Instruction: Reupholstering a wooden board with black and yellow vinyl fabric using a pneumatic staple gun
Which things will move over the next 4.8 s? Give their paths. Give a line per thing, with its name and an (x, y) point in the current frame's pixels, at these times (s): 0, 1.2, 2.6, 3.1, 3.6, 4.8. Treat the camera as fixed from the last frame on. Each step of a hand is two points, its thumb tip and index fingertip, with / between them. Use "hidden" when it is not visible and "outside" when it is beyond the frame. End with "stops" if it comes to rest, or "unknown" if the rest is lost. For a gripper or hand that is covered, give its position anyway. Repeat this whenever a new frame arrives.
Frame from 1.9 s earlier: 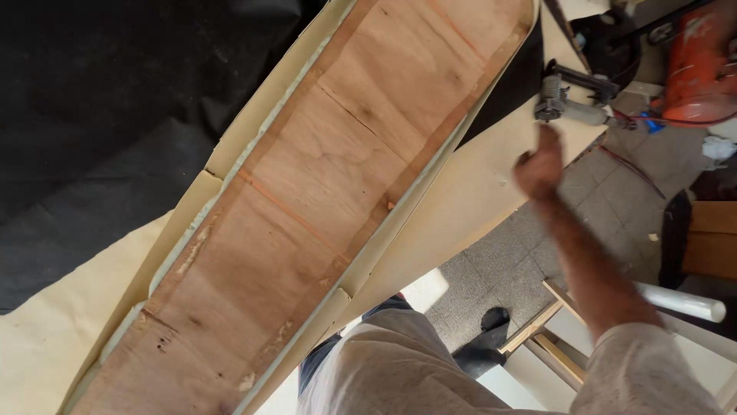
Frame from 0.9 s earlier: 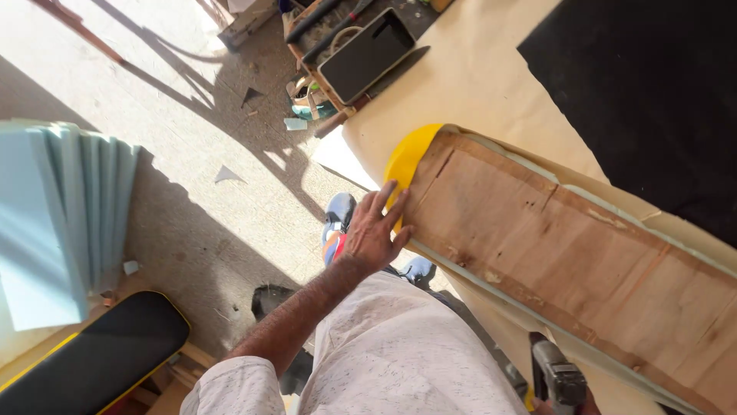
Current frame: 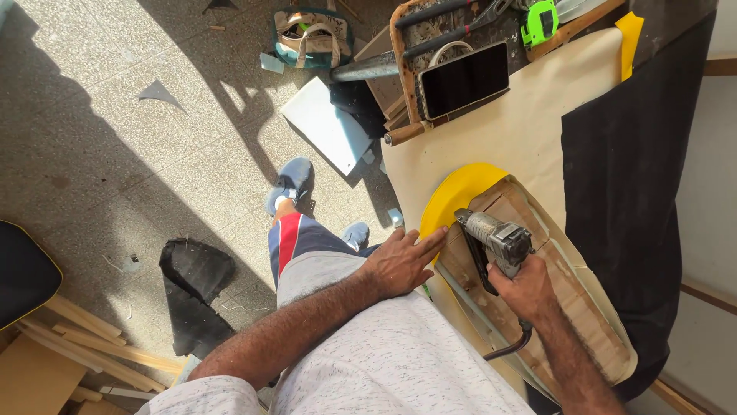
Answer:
pneumatic staple gun: (495, 244) outside outside outside (494, 401) (591, 360)
plywood board with yellow vinyl cover: (536, 277) (495, 286) (498, 281) stops
left hand: (429, 272)/(445, 238) (461, 331)/(473, 329) (522, 331)/(546, 313) (518, 335)/(539, 319) (516, 333)/(537, 318) (536, 315)/(552, 303)
right hand: (493, 263)/(497, 272) (475, 412)/(490, 405) (500, 341)/(492, 348) (523, 330)/(518, 331) (464, 400)/(489, 392) (545, 352)/(570, 349)

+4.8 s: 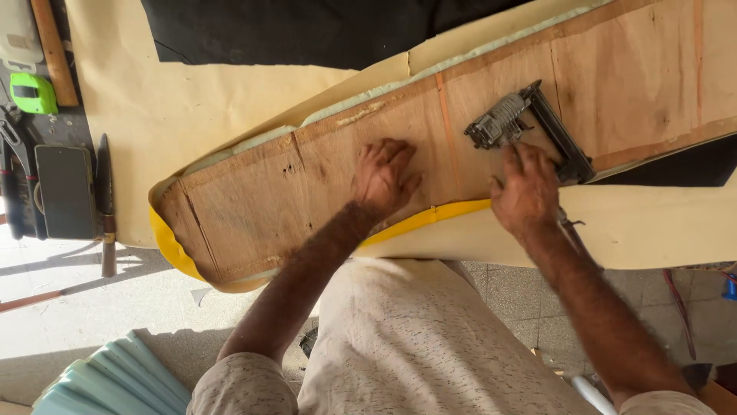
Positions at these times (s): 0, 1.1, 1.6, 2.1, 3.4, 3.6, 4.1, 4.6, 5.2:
pneumatic staple gun: (527, 133) (545, 118) (545, 118) (520, 147) (577, 275) (633, 264) (673, 226) stops
plywood board with yellow vinyl cover: (449, 138) (480, 116) (485, 104) (453, 134) (466, 145) (479, 151) (578, 137) (579, 126) (585, 126)
left hand: (421, 174)/(415, 148) (403, 71)/(394, 86) (419, 103)/(419, 101) (427, 130)/(416, 105) (428, 135)/(424, 111) (424, 143)/(427, 113) (605, 139)/(616, 120) (669, 115)/(688, 86) (670, 112)/(680, 83)
right hand: (494, 179)/(506, 146) (420, 90)/(420, 79) (442, 82)/(448, 52) (506, 175)/(529, 128) (571, 293)/(604, 266) (618, 272)/(647, 252) (709, 176)/(692, 189) (681, 152)/(671, 168) (676, 169)/(672, 178)

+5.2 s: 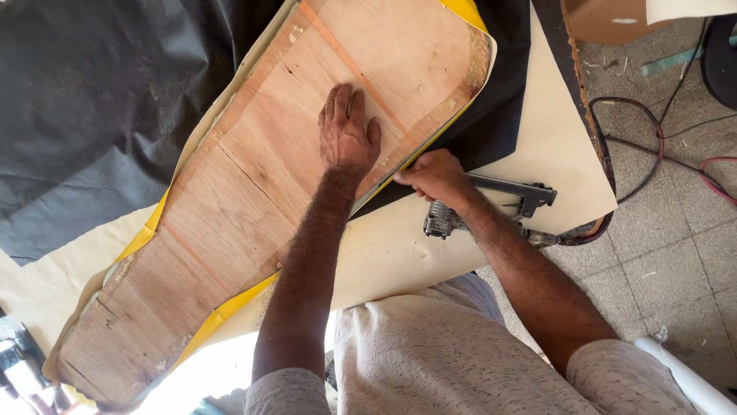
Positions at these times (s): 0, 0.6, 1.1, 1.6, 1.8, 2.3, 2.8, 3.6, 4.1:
pneumatic staple gun: (484, 210) (484, 210) (484, 210) (484, 210) (484, 210) (484, 210) (484, 210) (469, 201) (443, 181)
plywood board with yellow vinyl cover: (253, 202) (254, 201) (253, 198) (256, 195) (252, 201) (248, 190) (247, 207) (240, 216) (241, 224)
left hand: (375, 120)/(360, 92) (376, 121)/(358, 88) (376, 121)/(358, 88) (396, 133)/(362, 86) (401, 142)/(364, 87) (395, 135)/(365, 92) (390, 190)/(380, 147) (383, 170)/(381, 146) (390, 169)/(375, 138)
right hand: (402, 176)/(412, 182) (373, 195)/(386, 204) (340, 210)/(361, 209) (393, 177)/(401, 201) (407, 205)/(403, 197) (386, 174)/(395, 177) (390, 158)/(392, 169) (472, 229)/(466, 185) (433, 208)/(436, 218)

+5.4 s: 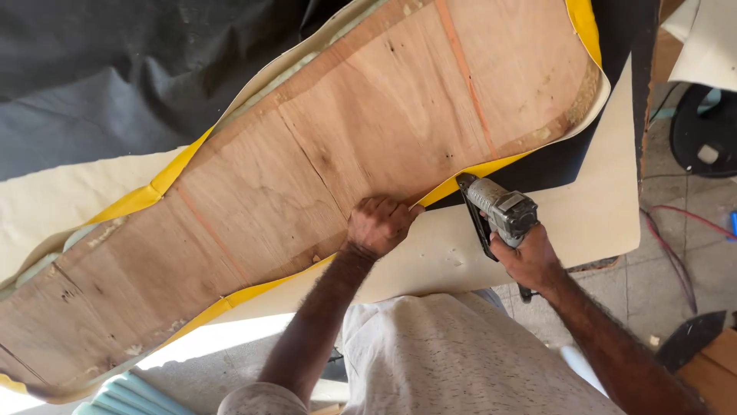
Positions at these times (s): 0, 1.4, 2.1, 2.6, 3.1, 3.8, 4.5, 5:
pneumatic staple gun: (499, 216) (450, 218) (459, 229) (461, 231) (457, 228) (422, 241) (418, 242) (408, 253)
plywood board with yellow vinyl cover: (288, 190) (281, 205) (270, 206) (276, 203) (262, 208) stops
left hand: (419, 204)/(398, 218) (379, 242)/(366, 240) (354, 230)/(343, 243) (368, 253)/(364, 244) (359, 232)/(346, 241) (354, 231)/(351, 233) (329, 269)/(319, 271) (323, 245)/(316, 251)
right hand: (486, 227)/(484, 227) (446, 254)/(449, 251) (444, 264)/(451, 268) (429, 258)/(432, 262) (437, 264)/(442, 270) (404, 282)/(406, 275) (405, 284)/(410, 285) (389, 293)/(399, 296)

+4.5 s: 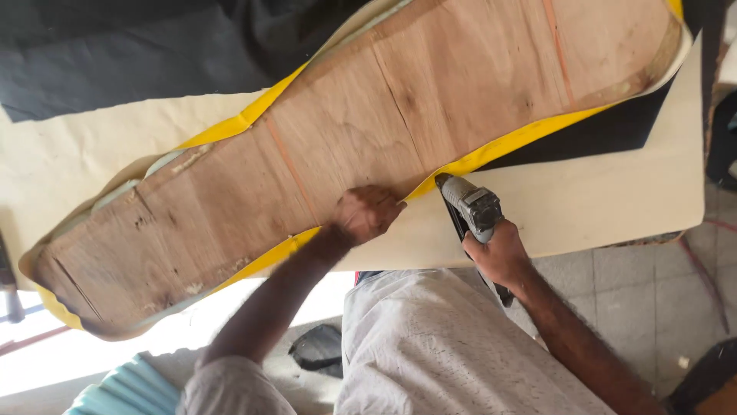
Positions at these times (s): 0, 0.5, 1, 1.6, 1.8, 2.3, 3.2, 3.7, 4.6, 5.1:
pneumatic staple gun: (471, 211) (457, 220) (435, 224) (425, 236) (421, 237) (408, 235) (388, 248) (355, 256) (552, 234) (611, 186)
plywood board with yellow vinyl cover: (346, 144) (341, 147) (324, 150) (323, 153) (326, 154) (319, 152) (304, 162) (312, 158) (333, 139) (405, 103)
left hand: (404, 207)/(390, 212) (397, 185)/(388, 193) (374, 237)/(365, 215) (359, 209)/(354, 214) (358, 209)/(353, 214) (335, 227)/(326, 228) (323, 210)/(305, 193) (324, 205)/(313, 191) (326, 193)/(313, 188) (466, 175)/(460, 154)
right hand: (470, 236)/(473, 240) (453, 245)/(460, 251) (418, 241)/(427, 252) (415, 261)/(423, 265) (406, 262)/(412, 260) (401, 261)/(409, 266) (375, 275)/(383, 275) (343, 284)/(350, 277) (547, 247)/(558, 222) (645, 135)/(639, 152)

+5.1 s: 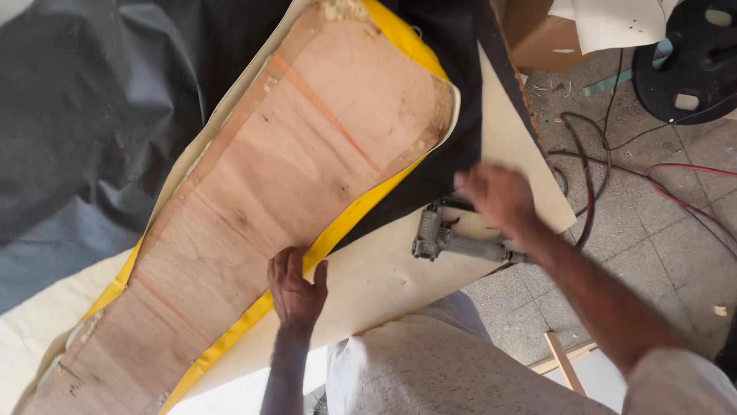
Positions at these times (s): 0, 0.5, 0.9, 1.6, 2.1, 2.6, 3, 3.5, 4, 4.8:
pneumatic staple gun: (458, 234) (458, 234) (458, 234) (458, 234) (490, 198) (478, 118) (467, 114) (470, 120) (473, 136) (470, 134)
plywood board with yellow vinyl cover: (236, 231) (261, 210) (240, 230) (235, 230) (242, 228) (242, 234) (239, 234) (241, 229) stops
left hand: (324, 262)/(307, 250) (367, 213)/(355, 204) (415, 115)/(375, 94) (448, 141)/(391, 95) (441, 138)/(393, 91) (443, 142)/(393, 91) (447, 159)/(421, 155) (429, 141)/(424, 151) (429, 134)/(425, 147) (415, 150)/(414, 161)
right hand: (460, 177)/(474, 186) (460, 109)/(467, 125) (438, 138)/(447, 150) (420, 130)/(433, 141) (502, 229)/(479, 186) (498, 133)/(509, 130) (485, 131)/(490, 120) (489, 142)/(493, 138) (496, 149)/(505, 150) (487, 158)/(492, 160)

